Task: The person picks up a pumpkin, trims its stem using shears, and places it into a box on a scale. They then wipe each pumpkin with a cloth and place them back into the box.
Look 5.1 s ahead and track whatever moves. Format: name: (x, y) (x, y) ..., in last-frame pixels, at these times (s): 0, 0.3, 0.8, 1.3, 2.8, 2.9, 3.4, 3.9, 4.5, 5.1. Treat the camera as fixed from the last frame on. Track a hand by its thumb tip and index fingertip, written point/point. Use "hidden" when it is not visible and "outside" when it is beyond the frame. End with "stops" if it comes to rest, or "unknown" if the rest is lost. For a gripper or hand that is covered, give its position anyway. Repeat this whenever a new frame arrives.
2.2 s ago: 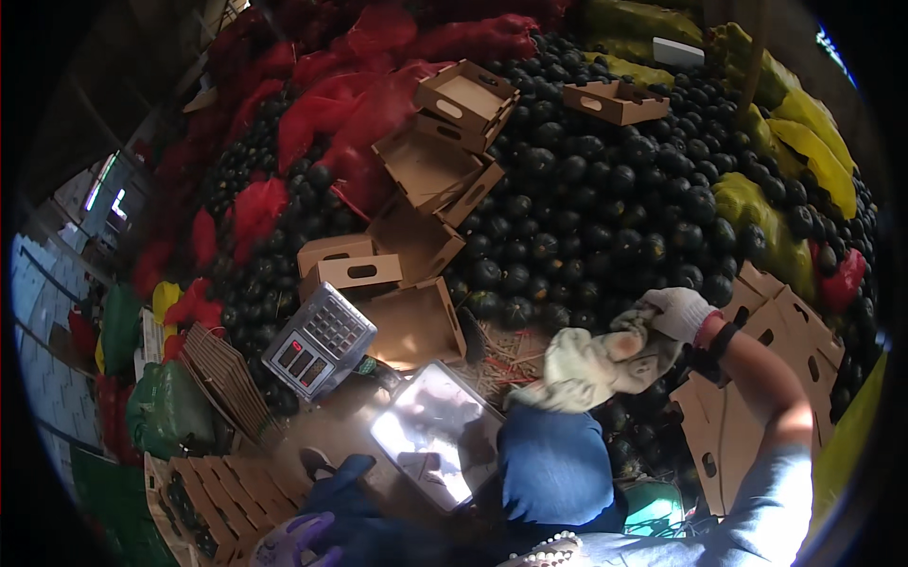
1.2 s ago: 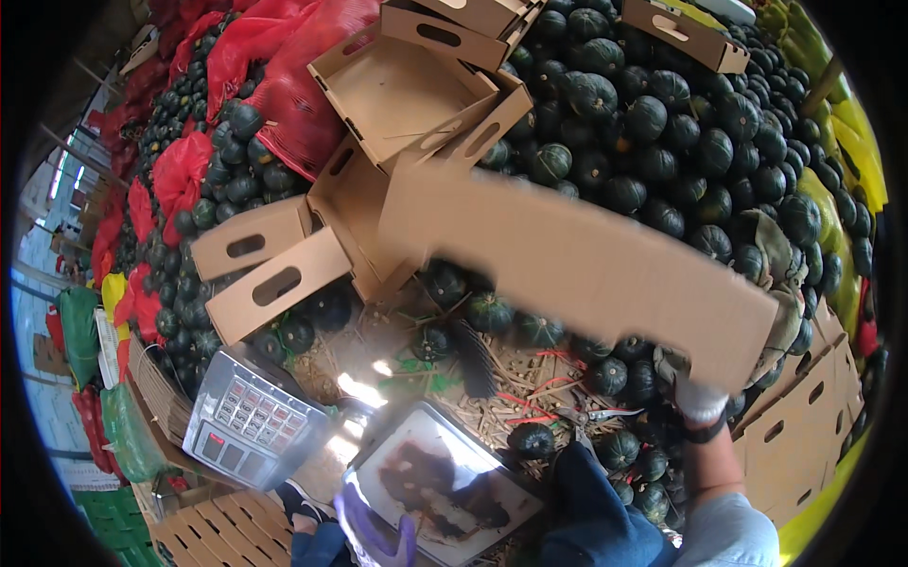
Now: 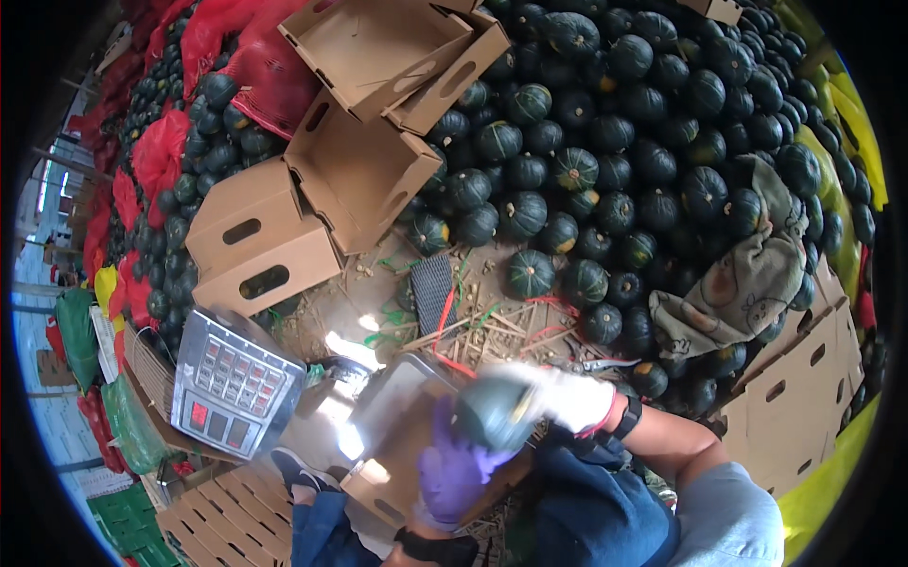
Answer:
metal pruning shears: (599, 366) (577, 373) (584, 351) (517, 412) (576, 384) stops
green pumpkin with yellow patch: (497, 408) (483, 485) (467, 430) (471, 414) hidden hidden hidden (424, 459) stops
ribbed green pumpkin: (529, 274) (529, 274) (529, 274) (529, 274) (424, 466) (428, 461) (431, 405) stops
dark green pumpkin: (585, 282) (585, 282) (585, 282) (585, 282) (585, 282) (585, 282) (549, 293) (464, 455) (477, 447) (477, 447)
dark green striped pumpkin: (522, 214) (522, 214) (522, 214) (522, 214) (522, 214) (522, 214) (522, 214) (522, 217) (559, 324) (391, 501)
small dark green pumpkin: hidden hidden hidden hidden hidden hidden hidden hidden (507, 257) (482, 269)
left hand: (441, 451)/(454, 406) (427, 478)/(488, 447) (410, 433)/(458, 396) (429, 417)/(456, 388) (440, 476)/(390, 431) (442, 472)/(396, 428) (455, 413)/(410, 381) (481, 468)/(448, 426) (448, 471)/(405, 432) (405, 504)/(359, 484)
right hand: (521, 399)/(495, 372) (577, 401)/(593, 352) (583, 375)/(580, 332) (526, 429)/(519, 400) (463, 475)/(427, 447) (473, 466)/(440, 439) (541, 311)/(543, 272) (515, 242)/(515, 202) (588, 288)/(550, 292) (482, 287)/(482, 249)

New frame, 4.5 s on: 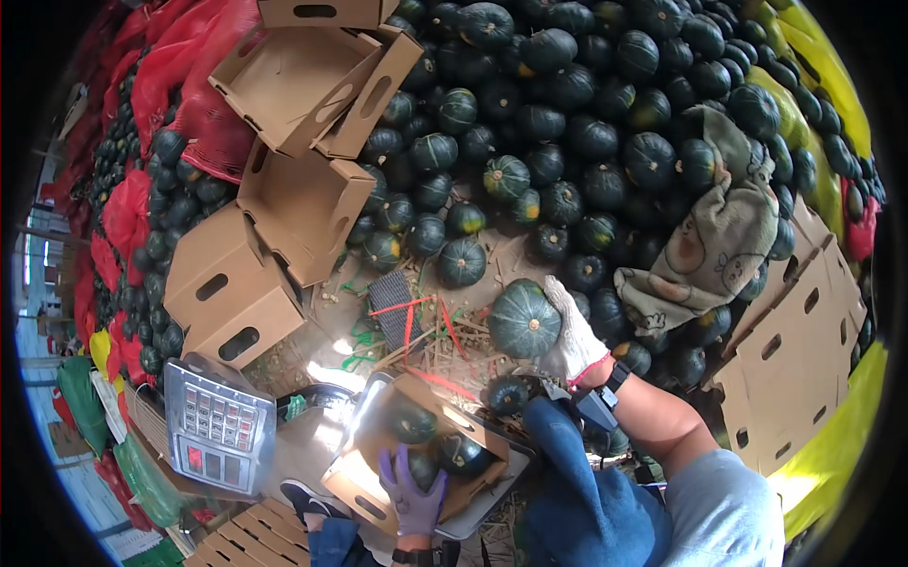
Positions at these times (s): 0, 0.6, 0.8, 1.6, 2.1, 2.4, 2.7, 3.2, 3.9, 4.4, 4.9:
metal pruning shears: (553, 386) (553, 386) (553, 386) (553, 386) (553, 386) (553, 386) (553, 386) (553, 386) (553, 386) (545, 374) (527, 395)
dark green striped pumpkin: (524, 320) (394, 516) (414, 499) (405, 508) stops
small dark green pumpkin: (461, 262) (442, 277) (446, 281) (373, 462) (373, 469) (395, 459) (426, 444) hidden hidden hidden hidden
round dark green pumpkin: hidden hidden hidden hidden hidden (640, 162) (640, 162) (640, 162) (566, 320) (450, 462) (448, 442)
left hand: (445, 479)/(397, 447) (407, 517)/(362, 503) (431, 505)/(384, 488) (379, 468)/(334, 461) (388, 496)/(355, 479) (374, 458)/(357, 456) (460, 491)/(384, 443) (413, 486)/(383, 466) (430, 475)/(403, 447) (397, 467)/(453, 427) (414, 447)/(440, 413)
right hand: (548, 279)/(511, 289) (447, 294)/(440, 257) (445, 295)/(444, 252) (571, 385)/(554, 334) (573, 353)/(568, 316) (536, 390)/(525, 374) (495, 445)/(467, 384) (575, 222)/(568, 191) (592, 267)/(542, 283) (557, 392)/(548, 360) (536, 412)/(524, 389)

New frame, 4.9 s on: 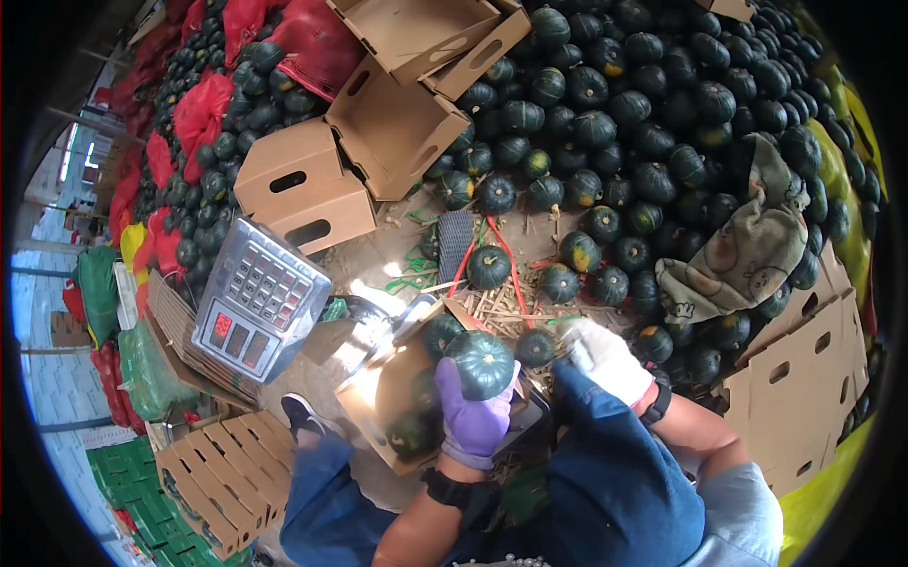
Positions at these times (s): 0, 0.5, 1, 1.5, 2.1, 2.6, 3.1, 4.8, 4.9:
pale green avocado-print cloth: (742, 248) (742, 248) (742, 248) (742, 248) (742, 248) (742, 248) (742, 248) (691, 204) (633, 284)
metal pruning shears: (560, 340) (554, 310) (535, 353) (542, 351) (509, 387) (509, 360) hidden hidden hidden
round dark green pumpkin: (478, 366) (433, 395) (389, 387) stops
left hand: (445, 363)/(476, 339) (376, 393)/(420, 362) (395, 379)/(377, 366) (508, 401)/(494, 367) (510, 396)/(472, 369) (464, 411)/(459, 392) (419, 455)/(388, 430) (398, 530)/(381, 490) (371, 508)/(366, 466)
right hand: (564, 359)/(559, 334) (563, 340)/(568, 294) (553, 362)/(535, 330) (571, 361)/(553, 332) (534, 385)/(520, 369) (538, 381)/(509, 344) (451, 413)/(419, 403) (736, 108)/(693, 101) (690, 131)/(629, 115)

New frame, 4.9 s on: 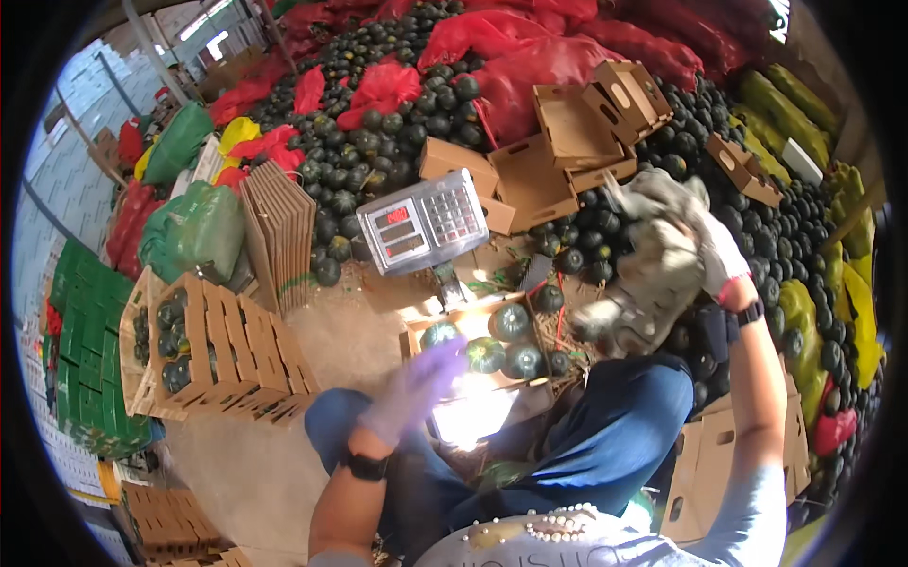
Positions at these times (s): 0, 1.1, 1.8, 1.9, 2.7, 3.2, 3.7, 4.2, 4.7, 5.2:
pale green avocado-print cloth: (650, 262) (348, 347) (367, 353) (373, 356) (342, 349) (370, 368) (358, 356) (357, 364) (359, 360) (352, 321)
dark green striped pumpkin: hidden (467, 336) (435, 345) (435, 299) (402, 355) (410, 330) (401, 346) (400, 349) (391, 345) (441, 382)
left hand: (451, 366)/(457, 341) (420, 335)/(404, 299) (437, 326)/(415, 286) (427, 336)/(409, 294) (408, 340)/(386, 298) (414, 360)/(386, 323) (423, 371)/(388, 309) (420, 357)/(380, 310) (413, 361)/(392, 315) (348, 350)/(341, 334)
right hand: (680, 217)/(663, 212) (462, 317)/(475, 289) (444, 333)/(443, 296) (440, 304)/(459, 271) (406, 343)/(407, 325) (403, 345)/(429, 305) (397, 369)/(401, 319) (399, 343)/(405, 321) (399, 358)/(418, 330) (442, 394)/(438, 374)

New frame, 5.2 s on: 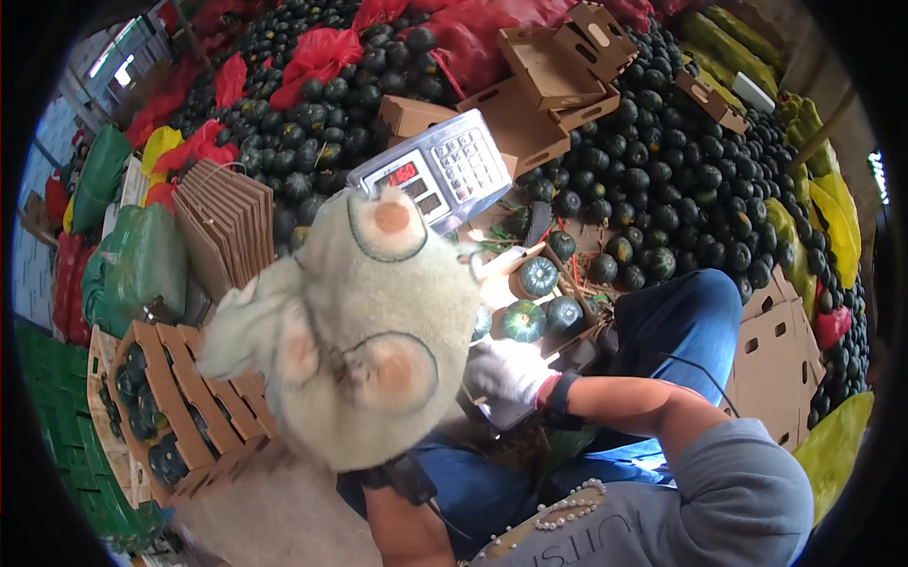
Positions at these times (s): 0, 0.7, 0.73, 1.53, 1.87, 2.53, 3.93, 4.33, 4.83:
pale green avocado-print cloth: (362, 326) (459, 366) (459, 366) (438, 372) (417, 358) (406, 368) (410, 369) (379, 341) (443, 339)
green pumpkin with yellow patch: (522, 322) hidden hidden hidden hidden hidden (461, 344) (517, 327) hidden
round dark green pumpkin: (478, 320) (480, 292) (480, 296) (463, 314) (457, 334) (458, 349) hidden (463, 328) (463, 328)
left hand: (374, 365)/(351, 345) (513, 353)/(478, 307) (511, 349)/(478, 303) (506, 336)/(455, 291) (493, 359)/(420, 311) (481, 360)/(435, 311) (479, 353)/(425, 310) (374, 369)/(373, 344) (360, 361)/(366, 341)
right hand: (484, 379)/(472, 358) (456, 274)/(460, 259) (456, 293)/(460, 270) (463, 323)/(468, 267) (469, 319)/(454, 303) (464, 346)/(453, 308) (463, 356)/(452, 308) (510, 334)/(507, 294) (521, 238)/(498, 243)

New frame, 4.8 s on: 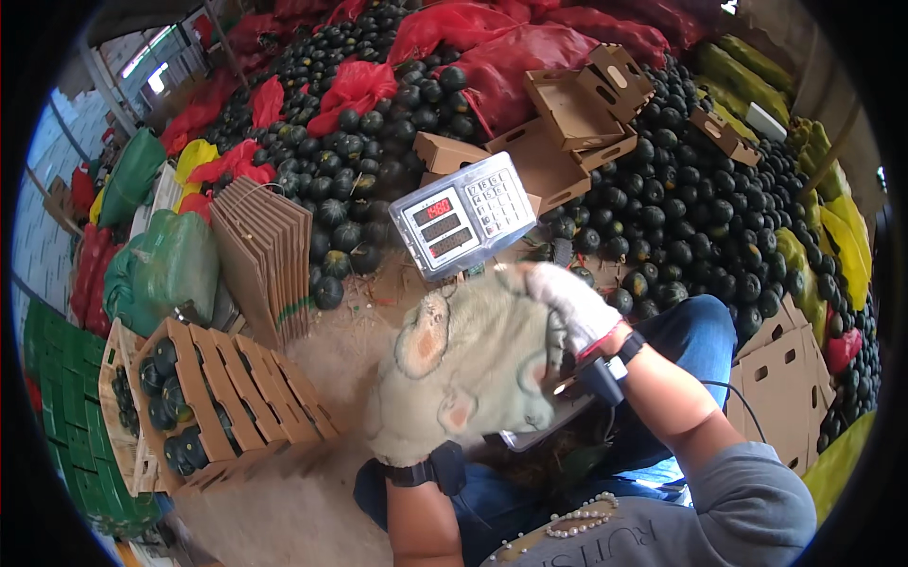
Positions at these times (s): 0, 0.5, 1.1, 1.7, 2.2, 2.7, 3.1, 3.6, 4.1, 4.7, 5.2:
pale green avocado-print cloth: (465, 361) (485, 322) (431, 373) (562, 352) (572, 319) (508, 341) (466, 336) (459, 381) (598, 373) (482, 327) (413, 382)
left hand: (387, 379)/(393, 363) (398, 354)/(402, 335) (448, 346)/(435, 322) (427, 325)/(415, 315) (441, 339)/(453, 324) (271, 395)/(282, 365) (210, 410)/(208, 385) (166, 403)/(173, 380) (212, 460)/(225, 434) (175, 425)/(162, 395) (362, 401)/(372, 363)
right hand: (536, 272)/(516, 277) (628, 226)/(617, 214) (518, 362)/(494, 353) (592, 284)/(560, 281) (600, 290)/(613, 256) (616, 284)/(611, 253) (621, 314)/(618, 260) (607, 301)/(597, 250) (732, 256)/(760, 228) (675, 286)/(670, 266) (553, 386)/(535, 344)

